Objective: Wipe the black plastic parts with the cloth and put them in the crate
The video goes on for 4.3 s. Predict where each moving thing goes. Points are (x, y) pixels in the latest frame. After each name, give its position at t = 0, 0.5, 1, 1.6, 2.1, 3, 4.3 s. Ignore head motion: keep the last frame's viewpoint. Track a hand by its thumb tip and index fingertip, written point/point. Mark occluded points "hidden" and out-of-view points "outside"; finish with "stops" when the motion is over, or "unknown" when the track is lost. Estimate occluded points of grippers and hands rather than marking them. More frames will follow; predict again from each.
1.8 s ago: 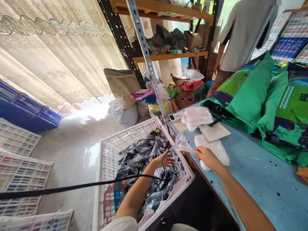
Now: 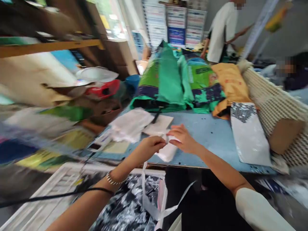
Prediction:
long clear plastic strip: (146, 192) (195, 148) (217, 161) (238, 157) (232, 159) (227, 159) (220, 153)
right hand: (171, 139)/(168, 135) (206, 142)/(205, 144) (239, 146)/(234, 148) (245, 147)/(241, 144) (233, 152)/(230, 154) (228, 154)/(231, 156) (220, 149)/(225, 151)

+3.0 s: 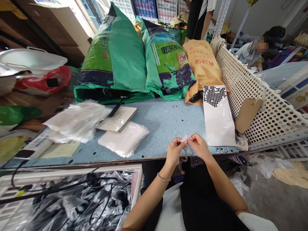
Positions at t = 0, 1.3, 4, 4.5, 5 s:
long clear plastic strip: (186, 146) (177, 142) hidden hidden (77, 199)
black cable: (91, 179) (91, 179) hidden (72, 225) outside
left hand: (187, 141)/(184, 143) (175, 140)/(174, 144) unknown
right hand: (187, 141)/(191, 143) (181, 137)/(184, 138) unknown

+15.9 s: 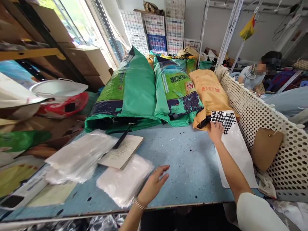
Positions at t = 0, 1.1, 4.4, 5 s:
white sheet with black dot stickers: (233, 148) outside hidden hidden
left hand: (166, 177)/(169, 169) (175, 173)/(174, 162) (172, 152)/(172, 144) (166, 113)/(163, 109)
right hand: (209, 130)/(212, 123) outside (230, 166)/(230, 155) (197, 99)/(195, 97)

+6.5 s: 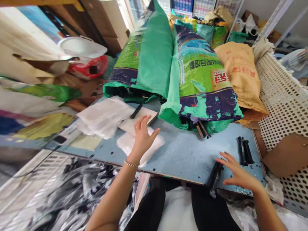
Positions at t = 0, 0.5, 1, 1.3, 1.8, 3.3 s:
black plastic part: (215, 176) (203, 139) (202, 144) stops
small stack of clear plastic bags: (141, 144) (144, 142) (145, 142) (145, 142) (144, 144) (141, 174)
left hand: (158, 128)/(151, 116) (152, 156)/(146, 145) (154, 164)/(156, 154) (151, 166)/(156, 155) (141, 164)/(140, 155) (130, 181)/(138, 169)
right hand: (220, 178)/(215, 159) (208, 146)/(210, 140) (208, 154)/(210, 147) (185, 154)/(180, 151) (162, 141)/(160, 134) (157, 148)/(154, 135)

